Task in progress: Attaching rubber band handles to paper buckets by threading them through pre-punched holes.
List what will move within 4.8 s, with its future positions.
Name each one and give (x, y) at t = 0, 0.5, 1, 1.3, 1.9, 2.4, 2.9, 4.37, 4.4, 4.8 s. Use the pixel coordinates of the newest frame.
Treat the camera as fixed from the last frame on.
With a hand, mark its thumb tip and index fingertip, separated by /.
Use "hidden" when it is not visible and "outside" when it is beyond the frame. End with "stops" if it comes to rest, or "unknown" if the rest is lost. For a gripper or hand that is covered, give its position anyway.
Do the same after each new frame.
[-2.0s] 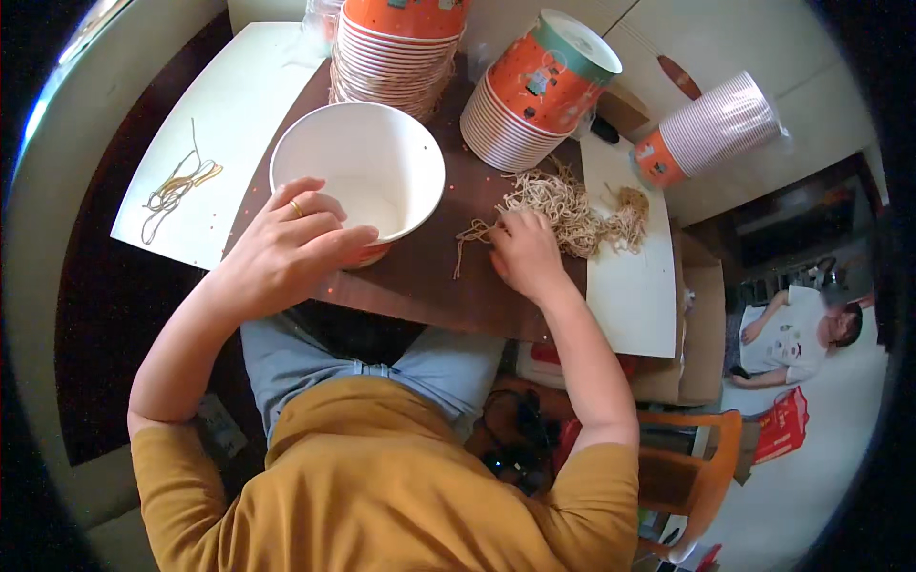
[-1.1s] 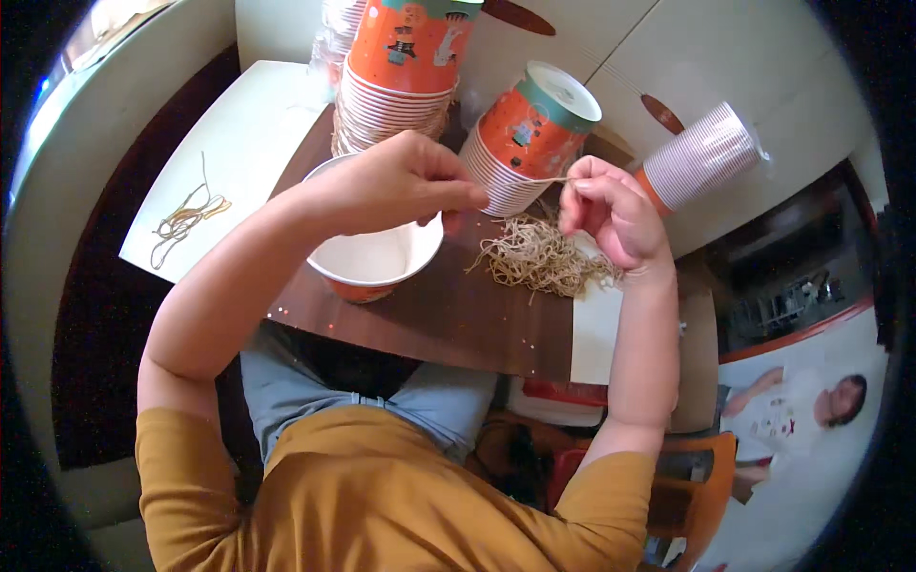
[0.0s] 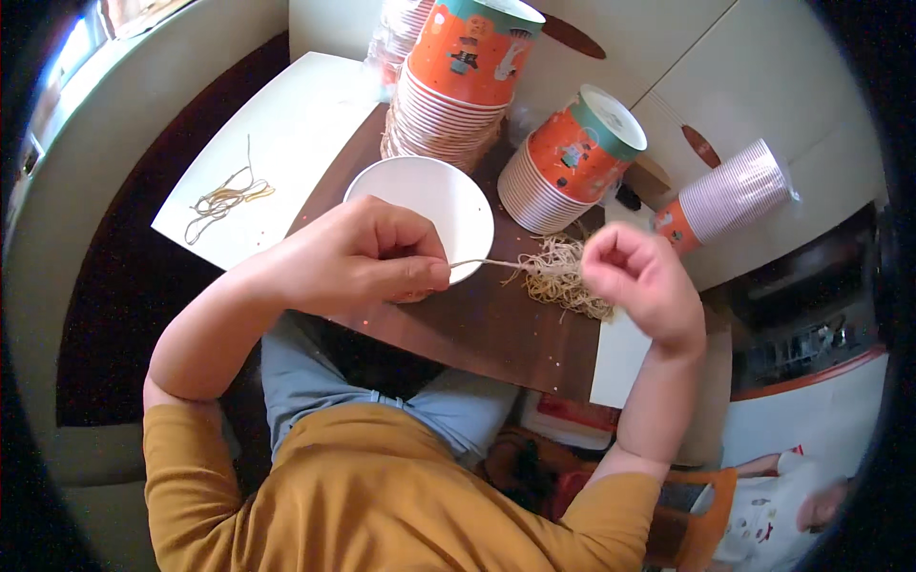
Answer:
orange paper bucket with white inside: (422, 222) (422, 222) (422, 222) (422, 222) (422, 222) (442, 254) (451, 286) (437, 278) (436, 280) (430, 226)
tan rubber band handle: (484, 262) (433, 285) (438, 279) (444, 287) (525, 216) (524, 239) (419, 260) (378, 260) (379, 269) (446, 357)
left hand: (443, 282)/(433, 291) (414, 288)/(414, 294) (403, 289)/(413, 270) (422, 305)/(431, 282) (384, 207)/(366, 171) (423, 202)/(428, 189) (376, 265)/(378, 248) (356, 250)/(358, 259) (357, 251)/(360, 259) (356, 263)/(363, 266)
right hand: (585, 278)/(588, 275) (479, 300)/(484, 232) (446, 284)/(438, 279) (448, 292)/(443, 288) (502, 224)/(508, 218) (530, 240)/(532, 236) (421, 259)/(418, 261) (475, 380)/(487, 256) (466, 395)/(482, 276) (470, 298)/(474, 280)

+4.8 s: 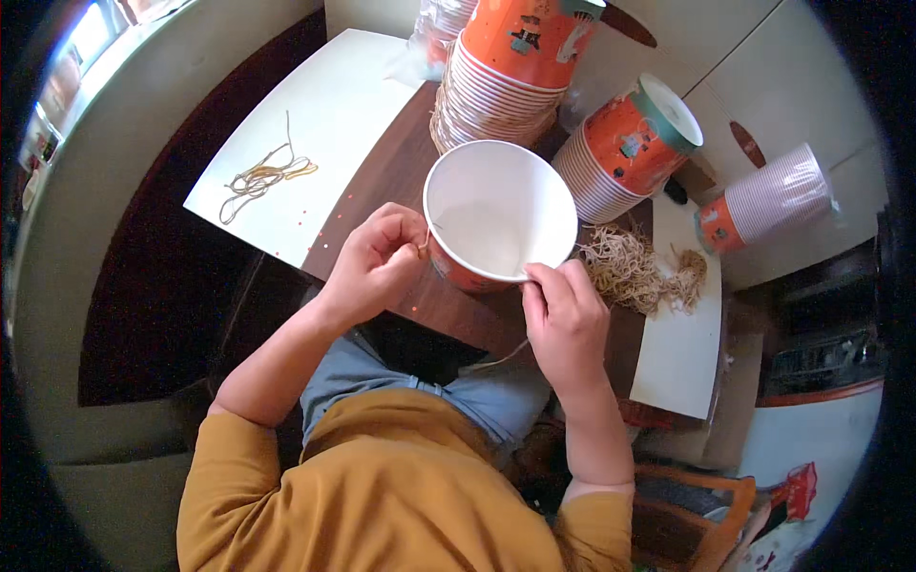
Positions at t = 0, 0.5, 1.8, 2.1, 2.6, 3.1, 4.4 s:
orange paper bucket with white inside: (498, 214) (494, 205) (495, 214) (499, 211) (492, 214) (453, 194) (451, 193)
tan rubber band handle: (501, 350) (471, 262) (454, 263) (434, 308) (457, 272) (444, 261) (442, 256)
left hand: (411, 248)/(417, 251) (425, 239)/(432, 248) (440, 280)/(450, 268) (440, 279)/(450, 262) (440, 269)/(445, 251) (442, 264)/(427, 252) (433, 274)/(435, 255)
right hand: (528, 290)/(534, 271) (484, 296)/(491, 271) (492, 275)/(495, 254) (476, 273)/(476, 260) (468, 286)/(472, 276) (454, 266)/(454, 261) (459, 262)/(441, 257)

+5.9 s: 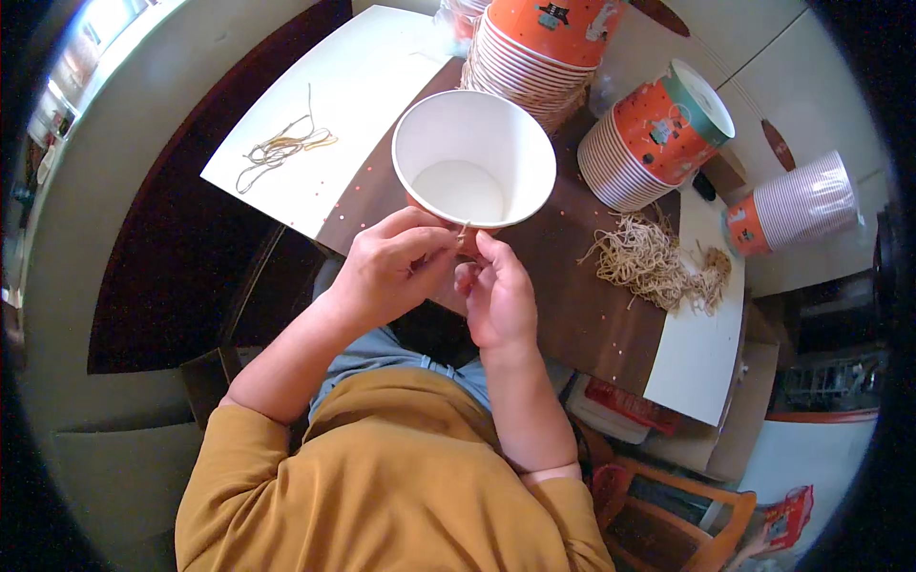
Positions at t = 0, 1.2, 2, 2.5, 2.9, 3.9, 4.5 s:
orange paper bucket with white inside: (472, 164) (425, 156) (453, 154) (436, 163) (501, 189) (490, 185) (490, 185)
tan rubber band handle: (462, 235) (451, 244) (446, 238) (455, 261) (466, 275) (498, 285) (509, 260)
left hand: (447, 250)/(451, 242) (431, 257)/(431, 253) (439, 237)/(437, 228) (437, 281)/(438, 281) (380, 305)/(382, 325) (489, 241)/(473, 273) (482, 210)/(497, 265)
right hand: (483, 235)/(464, 231) (475, 223)/(467, 227) (452, 237)/(456, 211) (461, 235)/(458, 222) (562, 255)/(563, 236) (522, 288)/(545, 185) (537, 243)/(538, 237)

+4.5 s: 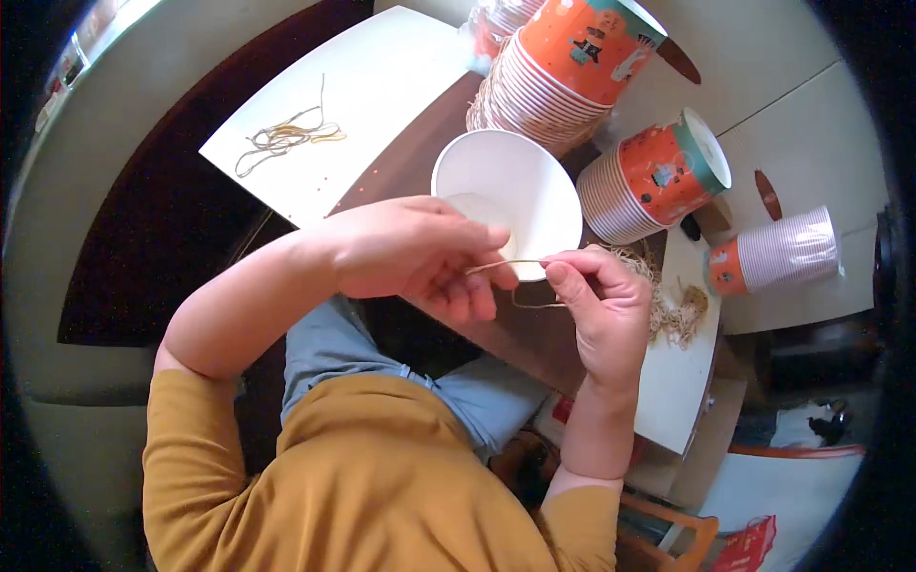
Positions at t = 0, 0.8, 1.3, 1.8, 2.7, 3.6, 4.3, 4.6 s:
orange paper bucket with white inside: (507, 207) (507, 207) (502, 210) (504, 249) (493, 275) (537, 276) stops
tan rubber band handle: (515, 282) (519, 304) (558, 274) (494, 360) (485, 383) (579, 245) (535, 261) (555, 221)
left hand: (502, 232)/(505, 285) (466, 394)/(461, 384) (458, 147)/(459, 136) (485, 156)/(479, 143) (468, 177)/(473, 165) (534, 253)/(529, 219) (519, 265)/(513, 259) (525, 223)/(540, 219)
right hand: (545, 269)/(545, 262) (471, 399)/(467, 334) (558, 189)/(563, 185) (584, 265)/(594, 226) (577, 291)/(589, 248) (595, 225)/(574, 204) (543, 268)/(549, 254) (562, 228)/(560, 227)

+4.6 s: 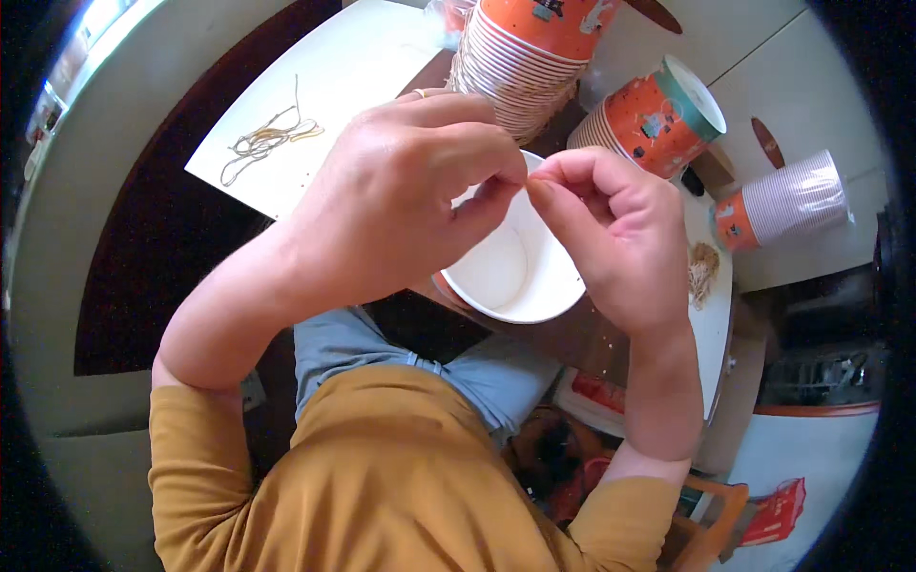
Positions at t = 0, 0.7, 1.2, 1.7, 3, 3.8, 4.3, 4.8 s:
orange paper bucket with white inside: (508, 250) (504, 241) (506, 242) (508, 242) (450, 174) (466, 152) (484, 185) (483, 185)
tan rubber band handle: (527, 180) (457, 199) (449, 192) (442, 188) (468, 240) (498, 128) (447, 226) (444, 214)
left hand: (494, 187)/(507, 179) (414, 186)/(424, 174) (424, 191)/(437, 177) (429, 196)/(437, 185) (393, 261)/(396, 261) (441, 242)/(442, 234) (424, 240)/(428, 234) (425, 242)/(425, 234)
right hand: (536, 187)/(536, 188) (468, 201)/(466, 208) (463, 192)/(461, 202) (452, 191)/(451, 201) (482, 250)/(495, 255) (451, 242)/(437, 230) (477, 249)/(474, 232) (455, 251)/(462, 241)

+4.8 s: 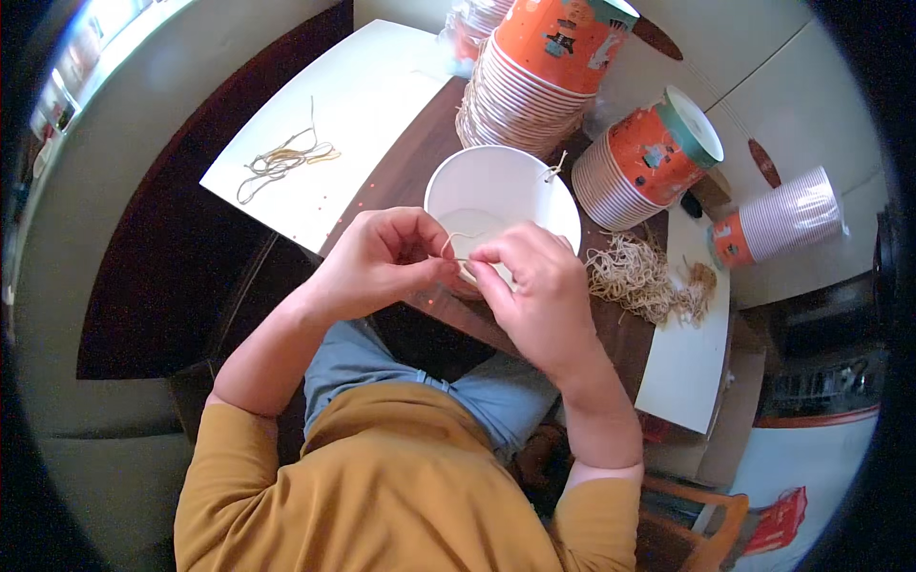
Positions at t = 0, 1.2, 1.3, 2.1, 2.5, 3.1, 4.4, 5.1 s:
orange paper bucket with white inside: (501, 214) (427, 189) (428, 189) (437, 190) (434, 193) (439, 185) (487, 204) (502, 96)
tan rubber band handle: (464, 240) (406, 195) (406, 196) (415, 191) (422, 191) (423, 191) (446, 245) (568, 225)
left hand: (446, 266)/(445, 259) (419, 271)/(413, 265) (421, 272)/(415, 266) (422, 278)/(426, 264) (425, 282)/(427, 276) (417, 273)/(416, 270) (392, 220)/(393, 231) (362, 121)/(413, 121)
right hand: (473, 275)/(480, 266) (432, 276)/(419, 262) (437, 275)/(424, 262) (450, 268)/(443, 263) (458, 264)/(443, 262) (461, 259)/(451, 251) (445, 271)/(462, 248) (606, 188)/(629, 134)

